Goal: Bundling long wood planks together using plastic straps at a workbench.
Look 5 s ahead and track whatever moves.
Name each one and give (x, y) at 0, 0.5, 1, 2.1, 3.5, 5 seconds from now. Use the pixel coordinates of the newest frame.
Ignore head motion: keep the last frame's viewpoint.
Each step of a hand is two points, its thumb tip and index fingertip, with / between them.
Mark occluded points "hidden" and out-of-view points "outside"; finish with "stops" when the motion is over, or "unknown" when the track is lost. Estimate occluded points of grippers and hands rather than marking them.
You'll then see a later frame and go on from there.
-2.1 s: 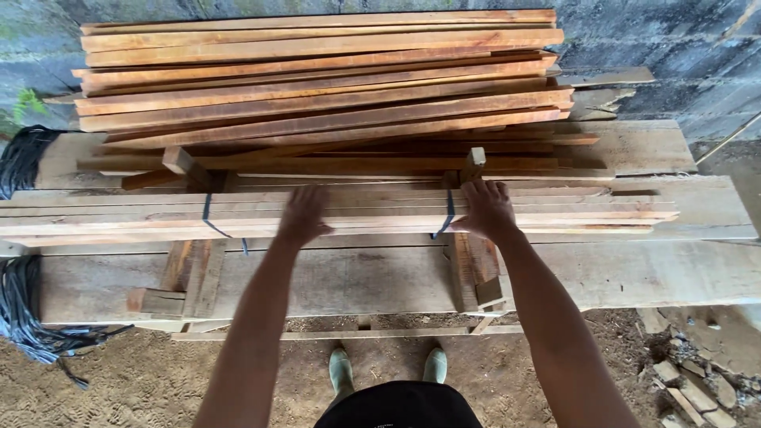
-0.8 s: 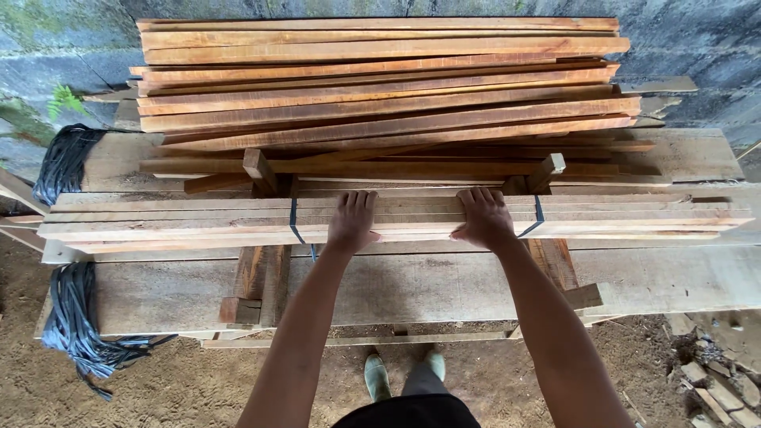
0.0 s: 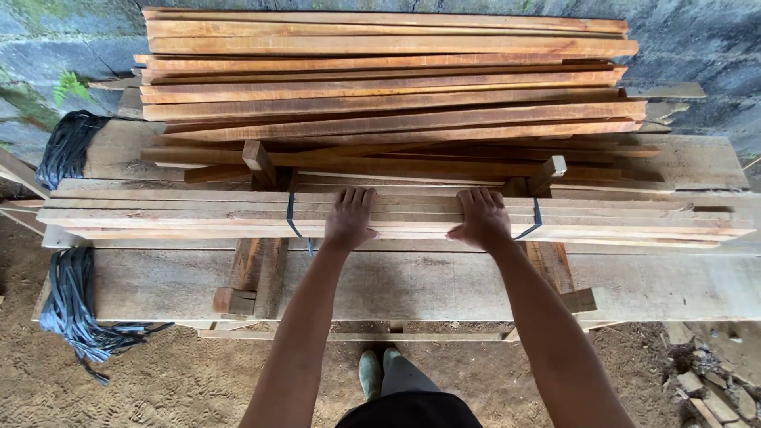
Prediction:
left hand: (370, 235)/(373, 193) (367, 237)/(370, 195) (363, 237)/(367, 196) (222, 234)/(218, 188) (218, 229)/(218, 187) (118, 189)/(122, 178)
right hand: (455, 236)/(461, 197) (453, 234)/(458, 198) (446, 237)/(453, 200) (335, 230)/(338, 190) (334, 235)/(339, 194) (250, 228)/(259, 185)

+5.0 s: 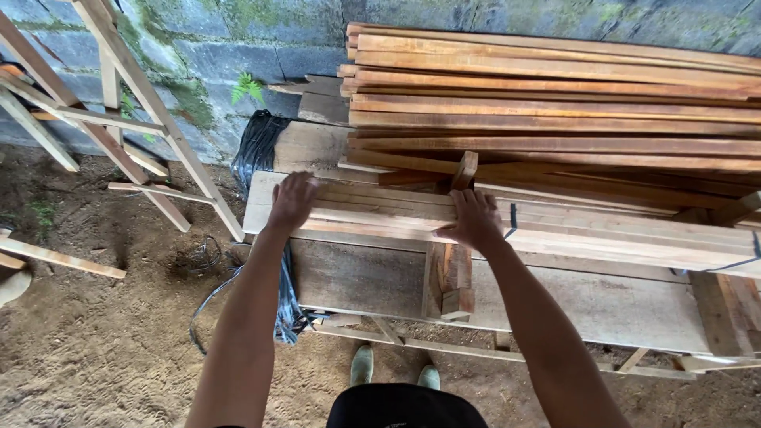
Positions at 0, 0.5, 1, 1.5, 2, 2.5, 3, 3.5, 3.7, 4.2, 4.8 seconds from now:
strapped bundle of long pale wood planks: (630, 235) (630, 240) (640, 242) (640, 245) (638, 245) (643, 248) (649, 242) (650, 247) (650, 245) (649, 245) (638, 240)
left hand: (315, 186)/(315, 176) (286, 193)/(294, 188) (281, 200)/(295, 194) (275, 200)/(293, 197) (286, 197)/(299, 196) (328, 194)/(324, 189) (413, 207)/(398, 191) (489, 232)/(464, 199) (488, 230)/(463, 201) (485, 234)/(461, 204) (518, 255)/(504, 209)
right hand: (438, 236)/(452, 194) (433, 238)/(454, 199) (418, 239)/(428, 200) (405, 234)/(434, 207) (406, 233)/(434, 205) (417, 237)/(431, 197) (509, 249)/(520, 201) (541, 256)/(565, 215) (542, 256)/(566, 214) (544, 256)/(565, 216) (534, 256)/(558, 214)

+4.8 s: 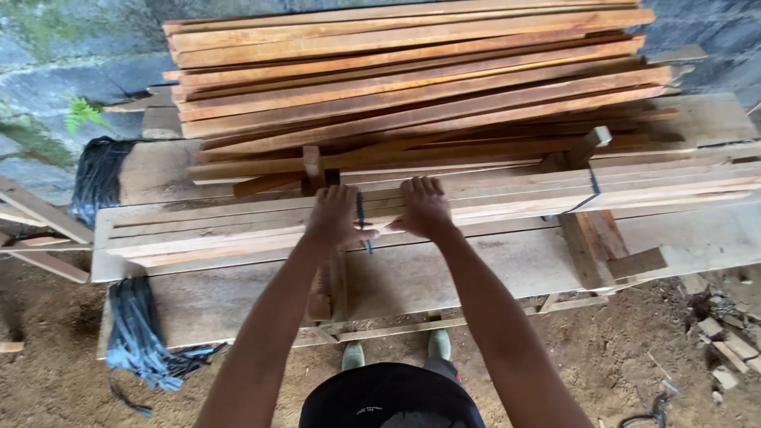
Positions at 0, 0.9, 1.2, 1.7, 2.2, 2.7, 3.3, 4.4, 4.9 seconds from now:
strapped bundle of long pale wood planks: (473, 199) (464, 202) (466, 203) (470, 201) (468, 204) (472, 218) (478, 230) (461, 209) (468, 209)
left hand: (376, 235)/(355, 194) (392, 229)/(387, 188) (391, 231)/(384, 189) (408, 229)/(384, 195) (404, 228)/(381, 195) (406, 241)/(384, 208) (414, 251)/(388, 218) (454, 213)/(448, 187) (424, 221)/(413, 194)
right hand: (395, 232)/(404, 188) (537, 213)/(552, 178) (536, 214)/(553, 180) (535, 216)/(550, 182) (536, 217)/(546, 186) (544, 230)/(554, 197) (552, 241)/(555, 211) (472, 210)/(476, 183) (533, 214)/(540, 179)

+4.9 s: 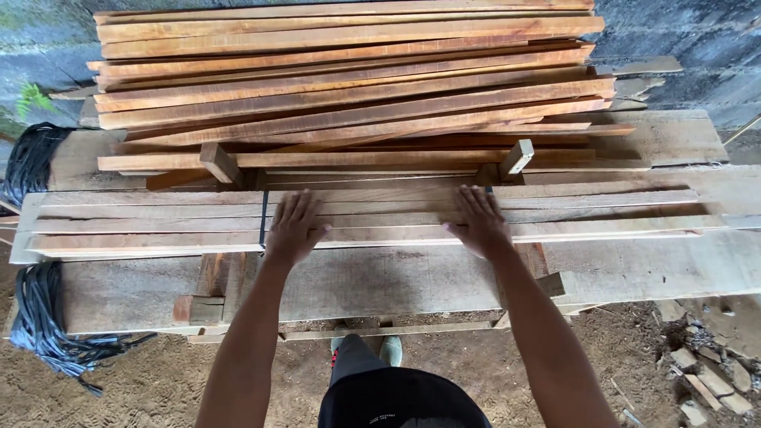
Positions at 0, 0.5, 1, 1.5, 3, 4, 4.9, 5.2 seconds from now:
strapped bundle of long pale wood planks: (377, 218) (379, 219) (378, 219) (378, 215) (380, 182) (378, 182) (386, 187) (386, 182)
left hand: (329, 229)/(321, 200) (331, 229)/(320, 202) (330, 257)/(319, 207) (304, 235)/(323, 206) (296, 186)/(305, 164) (310, 204)/(324, 158) stops
right hand: (446, 225)/(455, 189) (447, 227)/(459, 191) (448, 225)/(460, 196) (460, 243)/(456, 200) (485, 185)/(482, 165) (450, 196)/(442, 148) (460, 200)/(458, 152) (457, 196)/(456, 148)

